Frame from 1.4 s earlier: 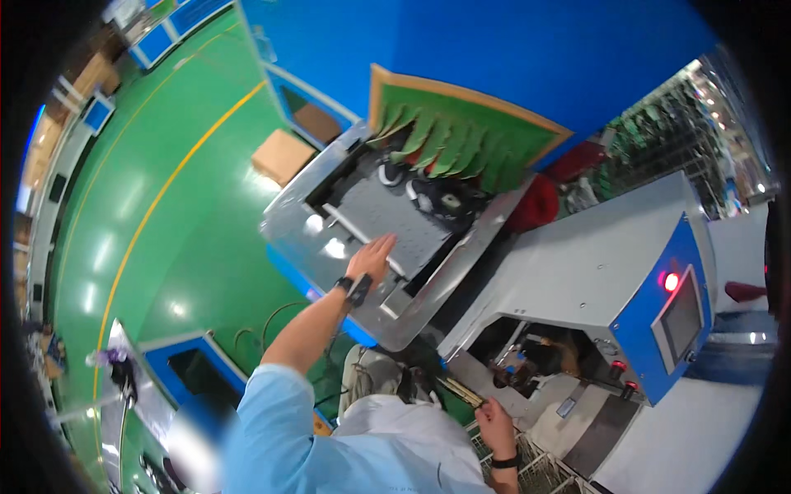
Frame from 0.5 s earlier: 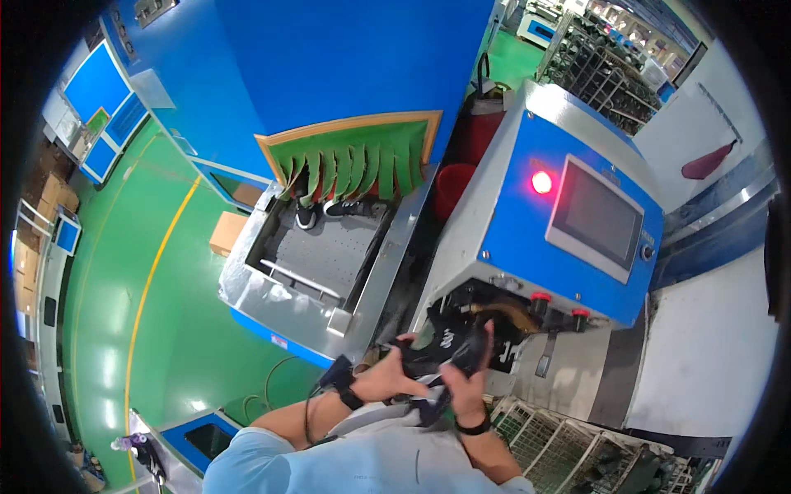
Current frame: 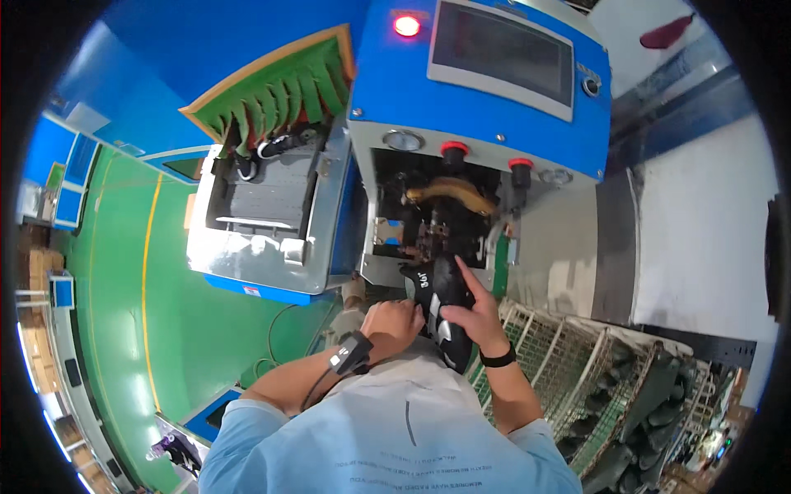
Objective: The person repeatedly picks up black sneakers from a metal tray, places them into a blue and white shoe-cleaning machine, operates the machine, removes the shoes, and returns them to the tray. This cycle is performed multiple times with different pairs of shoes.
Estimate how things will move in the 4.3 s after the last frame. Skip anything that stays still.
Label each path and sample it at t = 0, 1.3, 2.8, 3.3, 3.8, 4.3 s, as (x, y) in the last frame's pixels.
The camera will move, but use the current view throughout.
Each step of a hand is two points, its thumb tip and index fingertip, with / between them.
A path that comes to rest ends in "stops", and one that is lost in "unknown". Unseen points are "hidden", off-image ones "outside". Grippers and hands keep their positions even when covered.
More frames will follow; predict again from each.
black sneaker with white trim: (446, 306) (459, 230) (405, 311) (224, 248) stops
black sneaker with white trim: (247, 163) (247, 163) (247, 163) (247, 163) (241, 153) (260, 195)
left hand: (420, 304)/(407, 310) (378, 279)/(373, 284) (398, 321)/(395, 310) (236, 272)/(229, 272) (254, 159)/(239, 158) (266, 211)/(267, 206)
right hand: (449, 307)/(464, 258) (443, 226)/(483, 194) (600, 405)/(602, 399) (501, 289)/(495, 287) (429, 307)/(424, 307) (355, 277)/(376, 236)

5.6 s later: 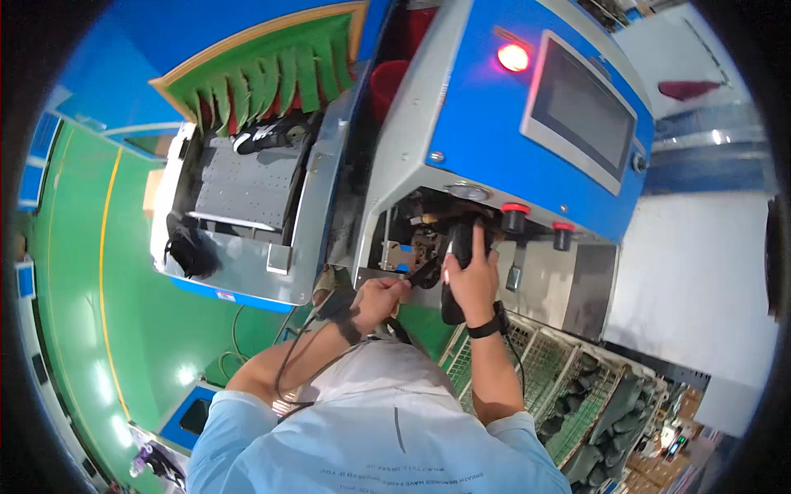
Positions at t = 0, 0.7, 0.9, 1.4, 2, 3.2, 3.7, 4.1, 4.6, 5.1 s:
black sneaker with white trim: (189, 247) (189, 247) (189, 247) (189, 247) (189, 247) (216, 470) hidden hidden hidden hidden
black sneaker with white trim: (462, 266) (450, 322) (431, 356) (388, 334) (412, 345) (221, 467) hidden hidden hidden hidden
black sneaker with white trim: (272, 136) (272, 136) (272, 136) (272, 136) (272, 136) (272, 136) (272, 136) (272, 138) (303, 224) (425, 310)
green shoe last: hidden (463, 267) (449, 281) (462, 309) hidden hidden hidden hidden hidden hidden
left hand: (409, 282)/(408, 295) (419, 309)/(417, 324) (424, 321)/(422, 346) (369, 308)/(374, 306) (380, 349)/(366, 335) (233, 479)/(230, 482) (227, 341)/(218, 329) (273, 144)/(277, 129) (299, 246)/(304, 230) (395, 314)/(385, 319)
right hand: (451, 257)/(483, 222) (434, 330)/(473, 315) (423, 372)/(442, 345) (461, 329)/(472, 305) (552, 429)/(556, 422) (389, 304)/(388, 289) (411, 310)/(412, 293) (422, 356)/(431, 343) (348, 300)/(380, 249) (432, 322)/(447, 263)

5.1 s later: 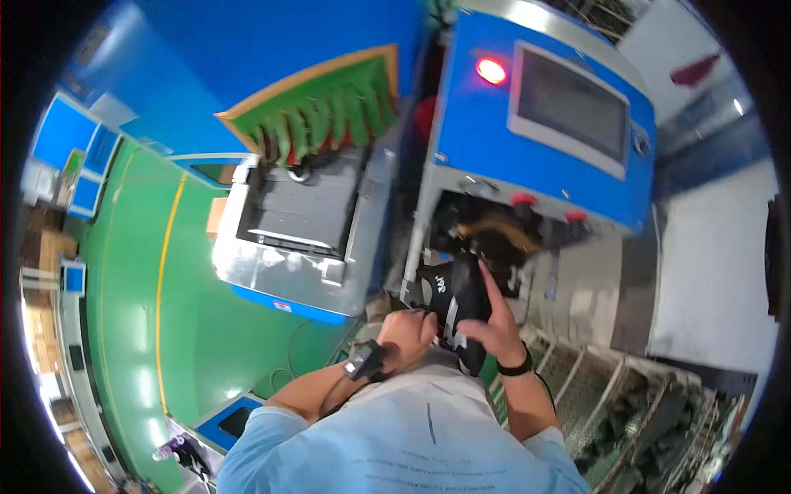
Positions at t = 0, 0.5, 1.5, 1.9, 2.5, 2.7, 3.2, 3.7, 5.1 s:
black sneaker with white trim: (457, 306) (516, 300) (501, 270) (466, 356) (451, 346) (471, 364) (314, 258) (261, 243) (261, 243)
black sneaker with white trim: (299, 169) (299, 169) (299, 169) (299, 169) (299, 169) (299, 169) (299, 169) (289, 183) (514, 325)
green shoe last: hidden hidden hidden (487, 291) (571, 439) (580, 472) hidden hidden hidden
left hand: (432, 314)/(424, 322) (449, 330)/(438, 335) (446, 305)/(441, 308) (457, 331)/(458, 357) (441, 333)/(438, 329) (464, 354)/(456, 348) (291, 286)/(286, 283) (294, 207)/(276, 198) (454, 340)/(448, 350)
right hand: (466, 322)/(480, 267) (507, 302)/(535, 258) (486, 284)/(525, 251) (464, 365)/(495, 337) (564, 453)/(567, 434) (576, 480)/(584, 468) (579, 397)/(576, 394) (497, 342)/(483, 338) (517, 317)/(534, 285)

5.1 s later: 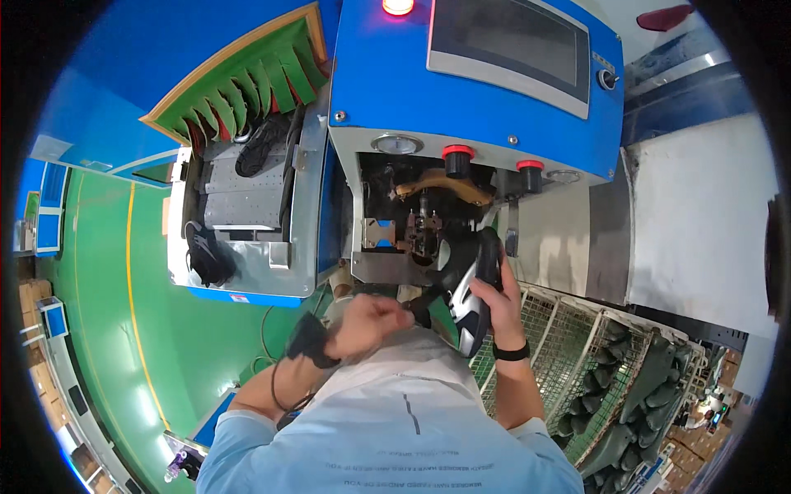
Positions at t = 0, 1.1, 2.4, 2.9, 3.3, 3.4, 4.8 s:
black sneaker with white trim: (208, 253) (208, 253) (208, 253) (208, 253) (189, 284) (190, 317) hidden
black sneaker with white trim: (471, 290) (455, 238) (420, 330) (268, 256) (214, 268) (216, 297) hidden
black sneaker with white trim: (262, 146) (262, 146) (262, 146) (262, 146) (262, 146) (262, 146) (277, 139)
left hand: (406, 314)/(403, 325) (404, 274)/(405, 285) (413, 328)/(410, 322) (255, 291)/(248, 279) (221, 288)/(217, 293) (223, 321)/(219, 326) (279, 161)/(266, 157)
right hand: (475, 279)/(492, 241) (441, 250)/(479, 222) (557, 455)/(562, 445) (545, 373)/(540, 372) (472, 268)/(469, 260) (449, 262)/(446, 258) (425, 349)/(435, 332)

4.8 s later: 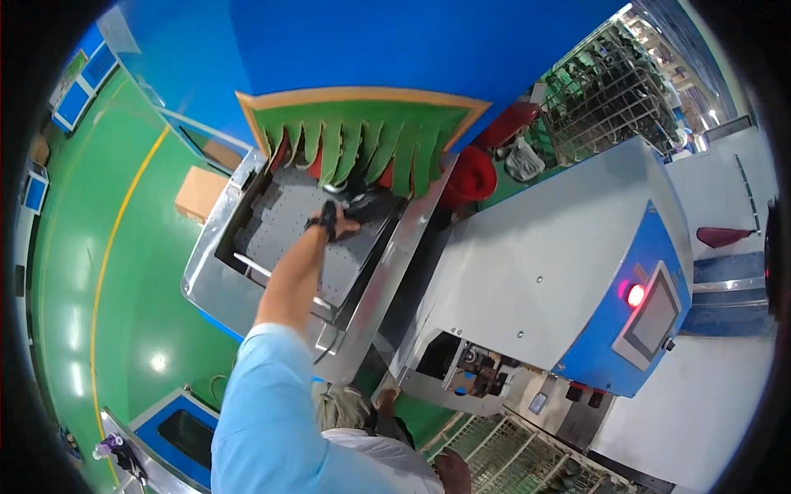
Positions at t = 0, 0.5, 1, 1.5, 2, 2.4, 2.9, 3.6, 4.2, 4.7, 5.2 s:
black sneaker with white trim: (368, 207) (462, 406) (502, 447) (519, 428) (507, 396) (515, 391) (512, 391) (502, 388) (502, 382) (500, 387) (467, 446)
green shoe last: hidden (435, 357) hidden hidden hidden hidden hidden hidden hidden hidden (506, 392)
left hand: (359, 229)/(342, 213) (406, 434)/(402, 389) (462, 443)/(447, 436) (433, 434)/(423, 428) (412, 403)/(399, 402) (424, 404)/(415, 399) (514, 418)/(519, 387) (519, 402)/(524, 380) (527, 394)/(531, 379) (519, 404)/(523, 389) (490, 440)/(481, 418)
right hand: (435, 459)/(443, 446) (437, 422)/(488, 371) (485, 452)/(525, 414) (512, 419)/(540, 388) (497, 375)/(531, 351) (497, 379)/(541, 364) (480, 395)/(515, 387) (469, 415)/(508, 406) (472, 413)/(489, 404) (469, 418)/(496, 413) (435, 459)/(481, 449)

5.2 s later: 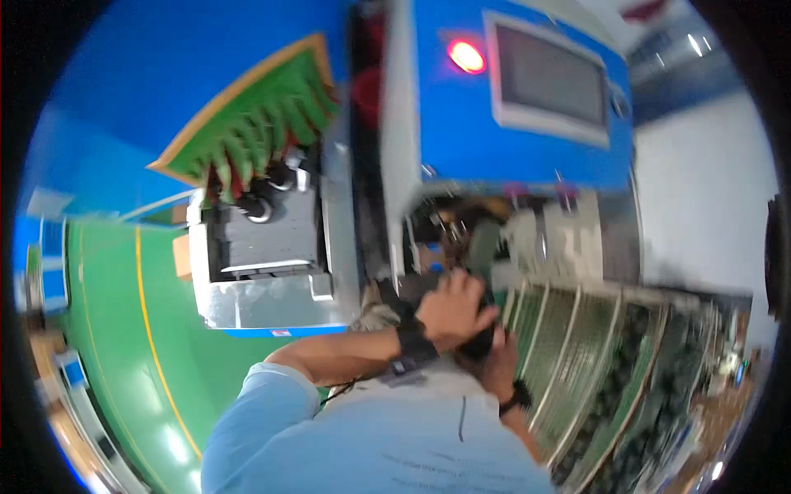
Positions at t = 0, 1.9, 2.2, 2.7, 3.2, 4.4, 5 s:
black sneaker with white trim: (470, 324) (306, 294) (244, 301) (240, 305) stops
black sneaker with white trim: (253, 204) (253, 204) (253, 204) (235, 207) (374, 287) (486, 251) (489, 246)
left hand: (489, 307)/(471, 289) (283, 319)/(281, 316) (256, 318)/(248, 317) (253, 199)/(237, 206) (374, 318)/(362, 277) (435, 279)/(439, 284) (440, 294)/(437, 299)
right hand: (462, 353)/(495, 321) (584, 381)/(583, 378) (542, 307)/(541, 295) (483, 331)/(476, 328) (390, 300)/(393, 243) (474, 243)/(486, 205) (478, 251)/(516, 223)

